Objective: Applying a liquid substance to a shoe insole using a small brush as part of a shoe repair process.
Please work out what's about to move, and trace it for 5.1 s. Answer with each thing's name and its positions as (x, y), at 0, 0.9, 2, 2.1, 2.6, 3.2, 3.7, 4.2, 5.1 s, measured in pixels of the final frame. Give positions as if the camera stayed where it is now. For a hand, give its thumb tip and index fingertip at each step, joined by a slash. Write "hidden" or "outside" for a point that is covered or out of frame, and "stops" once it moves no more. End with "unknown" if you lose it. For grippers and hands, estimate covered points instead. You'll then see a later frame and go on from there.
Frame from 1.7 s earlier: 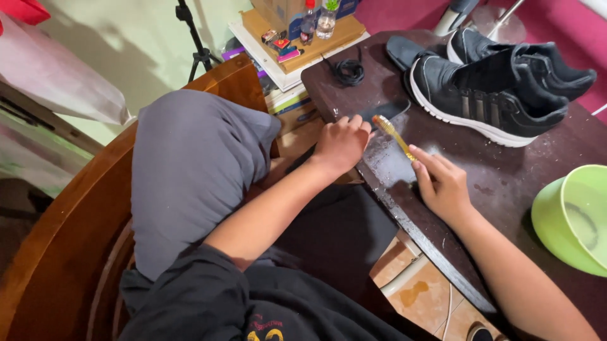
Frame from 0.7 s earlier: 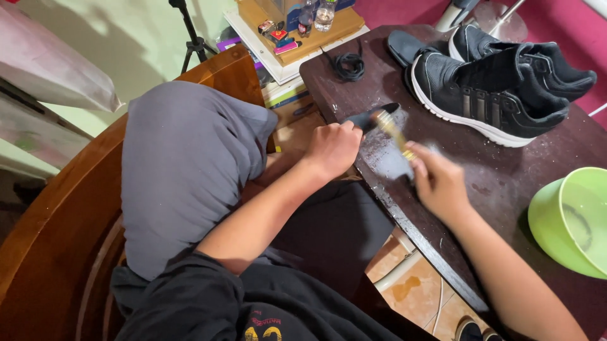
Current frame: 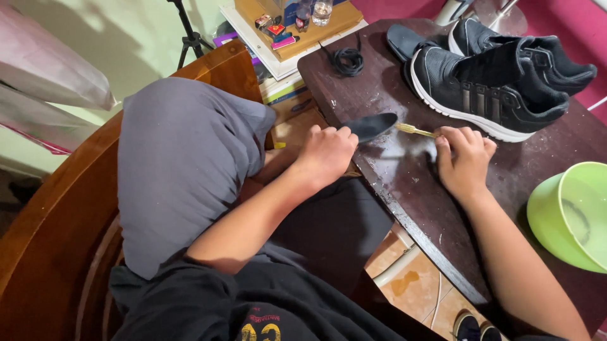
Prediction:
black shoe insole with white lettering: (347, 132) (345, 135) (324, 135) (328, 134) (329, 135) (334, 134) (333, 135) (332, 135) (324, 134)
yellow toothbrush: (425, 133) (429, 136) (418, 139) (403, 148) (422, 136) (417, 140) (428, 147) (416, 150) (414, 144)
left hand: (345, 145)/(347, 149) (344, 146)/(374, 129) (368, 149)/(368, 139) (368, 149)/(369, 139) (368, 149)/(372, 136) (369, 149)/(372, 136) (366, 149)/(370, 136) (369, 151)/(371, 139) (373, 155)/(379, 143)
right hand: (435, 141)/(431, 137) (442, 140)/(440, 138) (431, 144)/(428, 143) (425, 148)/(423, 146) (438, 140)/(432, 140) (435, 143)/(432, 140) (449, 151)/(443, 152) (432, 149)/(432, 145) (424, 148)/(423, 143)

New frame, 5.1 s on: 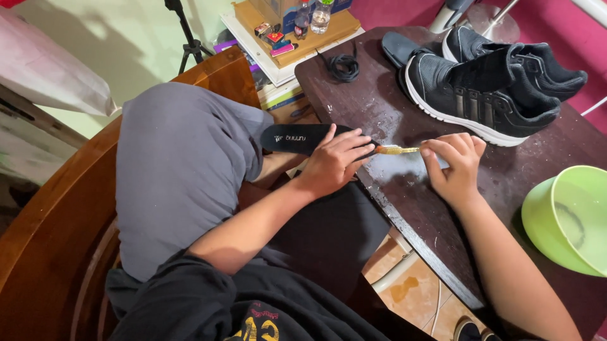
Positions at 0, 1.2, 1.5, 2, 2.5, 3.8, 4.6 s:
black shoe insole with white lettering: (321, 139) (322, 139) (325, 139) (329, 142) (328, 140) (380, 80) (381, 123)
yellow toothbrush: (409, 150) (408, 147) (406, 149) (417, 154) (411, 149) (447, 142) (403, 160)
left hand: (369, 160)/(375, 149) (366, 164)/(376, 149) (365, 167)/(376, 151) (368, 169)/(379, 154) (368, 171)/(378, 158) (351, 159)/(372, 143) (356, 164)/(373, 153)
right hand: (419, 153)/(418, 149) (417, 150)/(415, 150) (417, 151)/(415, 151) (426, 153)/(422, 151) (423, 152)/(421, 150) (456, 144)/(452, 141) (413, 158)/(417, 156)

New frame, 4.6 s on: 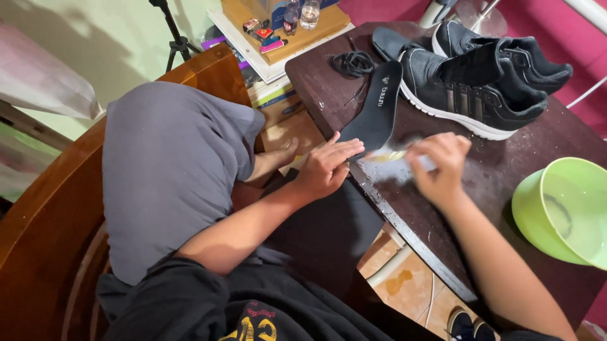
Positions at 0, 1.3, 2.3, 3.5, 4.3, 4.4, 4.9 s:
black shoe insole with white lettering: (374, 118) (379, 121) (349, 136) (358, 172) (356, 172) (355, 168) (355, 166)
yellow toothbrush: (396, 155) (412, 142) (415, 146) (407, 199) (374, 215) (410, 196) (348, 221)
left hand: (350, 160)/(366, 149) (348, 161)/(366, 151) (339, 165)/(348, 156) (331, 202)/(351, 194) (325, 210)/(347, 198) (325, 208)/(347, 198) (332, 207)/(347, 196)
right hand: (406, 153)/(410, 151) (413, 145)/(419, 144) (423, 152)/(427, 160) (407, 205)/(409, 194) (385, 213)/(389, 200) (414, 205)/(414, 197) (366, 216)/(373, 204)

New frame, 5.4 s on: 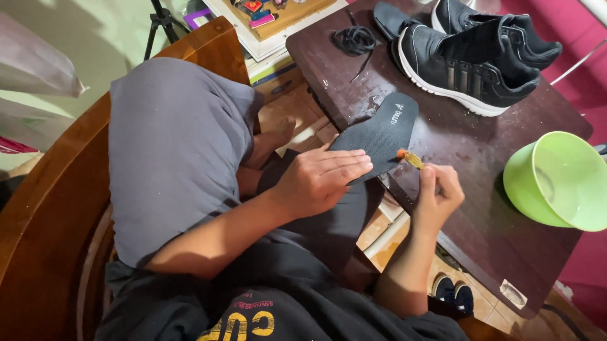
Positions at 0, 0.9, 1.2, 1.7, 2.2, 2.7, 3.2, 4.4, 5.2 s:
black shoe insole with white lettering: (375, 139) (377, 163) (368, 154) (363, 152) (363, 149) (361, 149) (361, 146) (358, 151) (358, 152)
yellow toothbrush: (415, 161) (399, 175) (408, 187) (385, 159) (367, 172) (386, 158) (375, 158) (408, 150) (410, 148)
left hand: (356, 177)/(373, 167) (359, 177)/(364, 166) (351, 167)/(355, 159) (348, 165)/(353, 160) (347, 162)/(348, 157) (347, 162)/(349, 156) (343, 166)/(350, 149) (335, 174)/(362, 151) (334, 177)/(361, 154)
right hand: (422, 169)/(417, 173) (391, 175)/(390, 156) (422, 188)/(409, 163) (393, 183)/(389, 166) (382, 189)/(380, 177) (396, 184)/(392, 165) (385, 183)/(381, 163) (409, 182)/(405, 172) (414, 176)/(409, 163)

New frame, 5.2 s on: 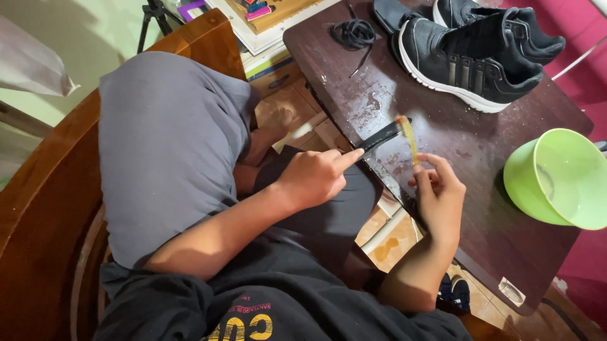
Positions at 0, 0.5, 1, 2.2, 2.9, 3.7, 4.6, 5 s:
black shoe insole with white lettering: (359, 148) (359, 150) (356, 154) (329, 152) (316, 155) (326, 156) (329, 150) (331, 160)
yellow toothbrush: (412, 144) (391, 159) (413, 138) (355, 154) (379, 169) (377, 192) (382, 185) (391, 178)
left hand: (335, 173)/(362, 150) (337, 173)/(357, 155) (337, 178)/(367, 148) (333, 160)/(339, 156) (334, 163)/(330, 172) (341, 164)/(335, 171) (353, 164)/(370, 157) (358, 179)/(374, 169)
right hand: (415, 172)/(410, 159) (403, 183)/(399, 170) (411, 163)/(413, 151) (362, 181)/(362, 171) (394, 187)/(390, 175) (398, 204)/(389, 190) (400, 183)/(394, 178) (401, 184)/(397, 180)

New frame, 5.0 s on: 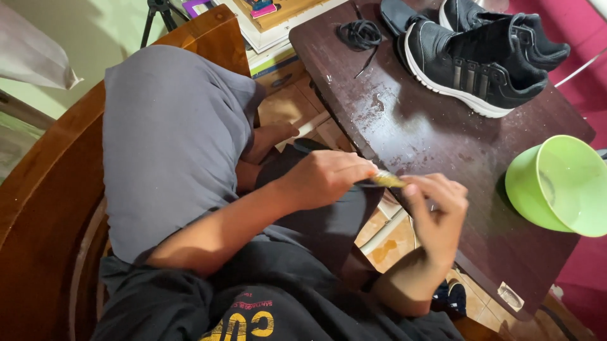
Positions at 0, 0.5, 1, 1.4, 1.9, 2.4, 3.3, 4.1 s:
black shoe insole with white lettering: (334, 161) (344, 170) (353, 184) (348, 181) (334, 191) (323, 187) (318, 220) (324, 171)
yellow toothbrush: (394, 181) (390, 193) (391, 186) (387, 185) (393, 180) (358, 194) (360, 201) (351, 170)
left hand: (361, 180)/(377, 172) (361, 183)/(381, 177) (359, 178)/(371, 173) (352, 168)/(365, 162) (320, 130)/(330, 132) (321, 136)/(333, 120) (353, 142)/(354, 156) (339, 137)/(314, 126)
right hand: (403, 186)/(400, 182) (405, 192)/(399, 184) (401, 188)/(390, 188) (397, 188)/(386, 189) (397, 193)/(394, 182) (369, 204)/(364, 195) (374, 211)/(366, 206) (356, 192)/(355, 169)

